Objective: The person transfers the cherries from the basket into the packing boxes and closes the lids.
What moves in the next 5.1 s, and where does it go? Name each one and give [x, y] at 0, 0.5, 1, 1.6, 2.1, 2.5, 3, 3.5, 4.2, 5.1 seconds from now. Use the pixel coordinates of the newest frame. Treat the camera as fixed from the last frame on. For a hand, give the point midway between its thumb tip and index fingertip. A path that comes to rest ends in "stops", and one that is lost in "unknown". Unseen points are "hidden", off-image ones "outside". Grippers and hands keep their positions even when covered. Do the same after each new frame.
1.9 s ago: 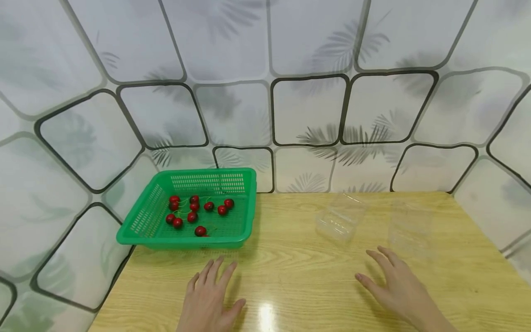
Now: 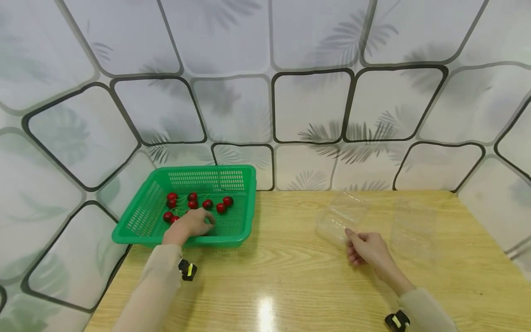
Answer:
clear plastic clamshell box: [342, 219] [343, 223] [343, 227] [339, 233] [339, 236] [338, 239] [331, 240] [328, 243] [320, 247] [319, 246]
pair of red cherries: hidden hidden hidden [209, 220] [207, 225] [216, 220] [236, 216] [260, 230] [305, 257] [319, 267]
left hand: [215, 224] [211, 224] [211, 221] [210, 208] [207, 214] [212, 204] [226, 206] [248, 220] [294, 248] [308, 255]
right hand: [345, 239] [348, 246] [350, 253] [353, 263] [353, 270] [351, 274] [346, 275] [346, 278] [338, 281] [334, 282]

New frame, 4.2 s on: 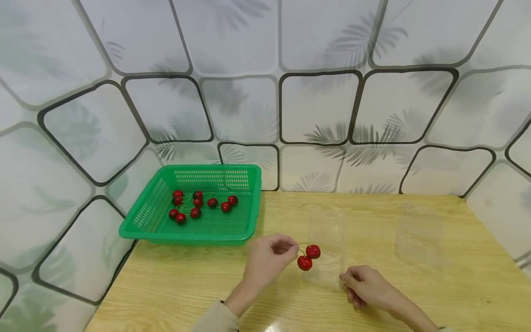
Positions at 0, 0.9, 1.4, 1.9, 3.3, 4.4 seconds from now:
pair of red cherries: [309, 257] [323, 268] [323, 269] [327, 268] stops
left hand: [298, 248] [312, 256] [312, 257] [310, 258] [251, 196] [232, 216]

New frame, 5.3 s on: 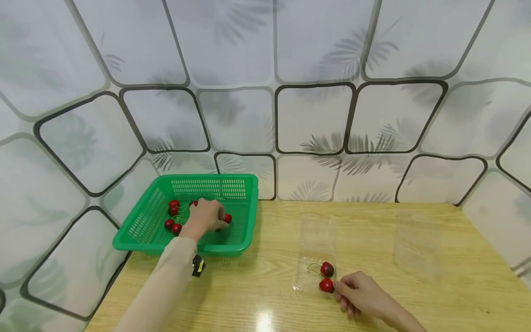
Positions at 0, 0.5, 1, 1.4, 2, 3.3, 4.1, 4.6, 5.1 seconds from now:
pair of red cherries: [226, 220] [216, 237] [215, 239] [212, 234] [214, 228] [238, 210] [282, 233] [300, 257] [307, 267]
left hand: [225, 224] [218, 229] [208, 235] [206, 222] [212, 220] [224, 213] [266, 237] [285, 259] [294, 268]

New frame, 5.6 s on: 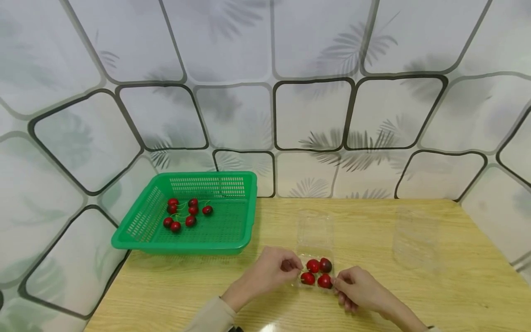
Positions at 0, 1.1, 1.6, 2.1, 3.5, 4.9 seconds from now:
left hand: [300, 272] [302, 278] [298, 280] [297, 274] [254, 234] [195, 210]

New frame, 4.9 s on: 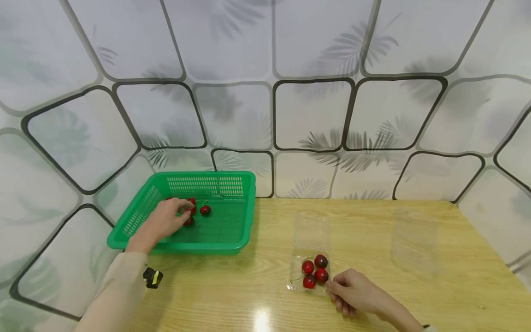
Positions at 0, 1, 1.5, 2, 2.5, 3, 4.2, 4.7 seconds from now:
pair of red cherries: [170, 225] [170, 225] [175, 231] [177, 232] [179, 233] [177, 235] [184, 225] [187, 218]
left hand: [193, 210] [180, 224] [177, 226] unknown

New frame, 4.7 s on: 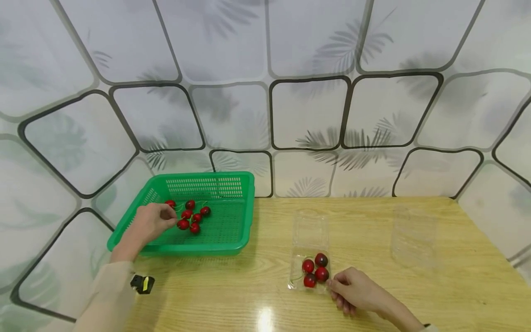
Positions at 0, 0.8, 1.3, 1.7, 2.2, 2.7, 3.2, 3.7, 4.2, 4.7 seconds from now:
pair of red cherries: [185, 219] [197, 213] [213, 214] [221, 222] [247, 235] [267, 249] [277, 258] [288, 262] [295, 267] [298, 266]
left hand: [178, 221] [185, 216] [200, 218] [213, 222] [240, 235] [262, 247] [274, 257] [286, 261] [292, 266] [302, 268]

